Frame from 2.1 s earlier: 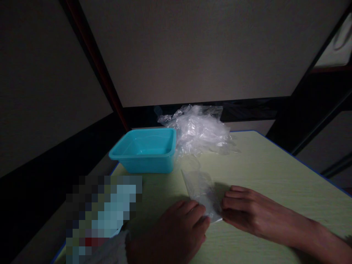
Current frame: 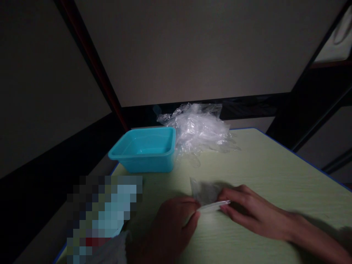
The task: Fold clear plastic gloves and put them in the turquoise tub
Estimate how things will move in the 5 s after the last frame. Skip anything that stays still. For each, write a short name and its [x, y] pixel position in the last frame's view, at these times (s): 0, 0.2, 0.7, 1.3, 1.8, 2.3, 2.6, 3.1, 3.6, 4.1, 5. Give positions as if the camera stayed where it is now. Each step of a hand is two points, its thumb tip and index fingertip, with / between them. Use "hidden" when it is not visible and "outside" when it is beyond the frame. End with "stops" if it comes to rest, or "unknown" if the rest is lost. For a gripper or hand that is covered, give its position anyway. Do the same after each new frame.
folded clear plastic glove: [210, 199] [208, 198] [206, 198] [203, 200] [200, 200] [201, 200] [201, 201] [202, 202] [204, 202] stops
left hand: [194, 211]/[202, 216] [193, 207]/[196, 217] [189, 199]/[187, 193] [188, 198]/[184, 189] [188, 198]/[184, 189] [192, 200]/[183, 190] [191, 201]/[183, 190] [189, 203]/[195, 212] [206, 237]/[204, 197] [206, 251]/[206, 200] [202, 257]/[214, 212]
right hand: [221, 207]/[220, 213] [215, 199]/[225, 208] [212, 195]/[210, 183] [209, 206]/[198, 195] [204, 238]/[188, 199] [206, 242]/[188, 200] [205, 239]/[188, 197] [207, 242]/[190, 193] [210, 244]/[196, 189] [212, 247]/[197, 191] [217, 242]/[201, 187]

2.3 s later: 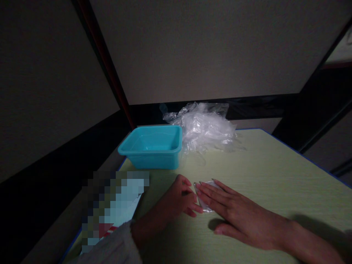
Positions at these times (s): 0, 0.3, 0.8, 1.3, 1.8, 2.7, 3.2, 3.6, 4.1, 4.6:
folded clear plastic glove: [207, 197] [208, 198] [209, 199] [211, 199] [211, 199] [212, 197] [214, 196] [213, 197] [217, 195] [219, 203]
left hand: [199, 196]/[189, 186] [197, 197]/[189, 187] [196, 199]/[202, 207] [213, 232]/[211, 194] [212, 245]/[212, 197] [209, 250]/[220, 209] [211, 250]/[206, 190] [214, 249]/[207, 191] [200, 203]/[208, 206] [202, 198]/[195, 201]
right hand: [213, 236]/[195, 196] [212, 233]/[195, 193] [214, 236]/[197, 189] [217, 239]/[202, 186] [219, 241]/[203, 188] [224, 237]/[207, 184] [223, 212]/[213, 198] [224, 202]/[217, 204] [224, 188]/[226, 199] [221, 185]/[221, 176]

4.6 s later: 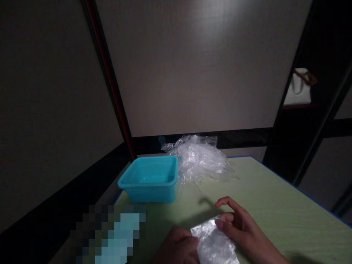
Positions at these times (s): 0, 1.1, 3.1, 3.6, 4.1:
folded clear plastic glove: [215, 243] [215, 229] [211, 243] [211, 241] [196, 205]
turquoise plastic tub: [150, 178] [150, 180] hidden hidden [184, 201]
left hand: [198, 238]/[192, 242] [153, 190]/[162, 185] unknown
right hand: [213, 221]/[215, 210] [214, 222]/[208, 212] [220, 232]/[210, 236] [225, 225]/[217, 231] [215, 178]/[209, 183]

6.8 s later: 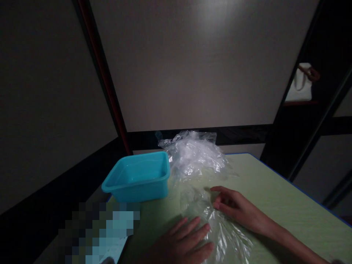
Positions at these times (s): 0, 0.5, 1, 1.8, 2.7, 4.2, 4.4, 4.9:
clear plastic glove: [216, 226] [218, 235] [223, 229] [222, 225] [220, 227] [213, 235] stops
left hand: outside/[211, 246] outside outside outside outside [202, 262]/[206, 229] [190, 246]/[195, 217] [195, 257]/[191, 215]
right hand: [214, 203]/[209, 192] [225, 242]/[200, 196] [227, 184]/[225, 175] [235, 184]/[232, 178] [242, 191]/[229, 184] [206, 217]/[194, 205] [207, 221]/[194, 206] [212, 216]/[204, 193]

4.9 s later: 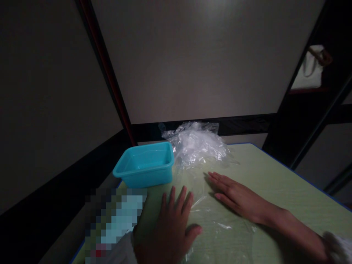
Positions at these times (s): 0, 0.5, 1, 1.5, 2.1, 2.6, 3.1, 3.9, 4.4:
left hand: [197, 229]/[193, 197] [215, 258]/[217, 230] [197, 237]/[191, 199] [196, 238]/[195, 201] [217, 256]/[223, 234] outside unknown
right hand: [213, 196]/[205, 178] [205, 203]/[193, 192] [213, 191]/[202, 182] [208, 210]/[200, 186] [209, 202]/[193, 189] [206, 214]/[193, 196] [214, 211]/[199, 192] [219, 207]/[207, 193] [221, 251]/[196, 215]

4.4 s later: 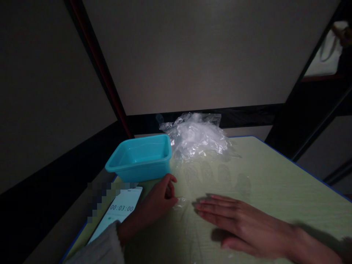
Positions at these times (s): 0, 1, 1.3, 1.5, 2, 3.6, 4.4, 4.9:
left hand: [175, 201]/[176, 187] [176, 201]/[179, 184] [177, 194]/[176, 179] [176, 191]/[175, 178] [173, 188]/[173, 178] [176, 194]/[183, 183] [208, 261]/[218, 219] [207, 248]/[228, 226]
right hand: [221, 250]/[194, 212] outside/[183, 245] outside/[186, 249] outside/[187, 254] outside/[188, 260] unknown

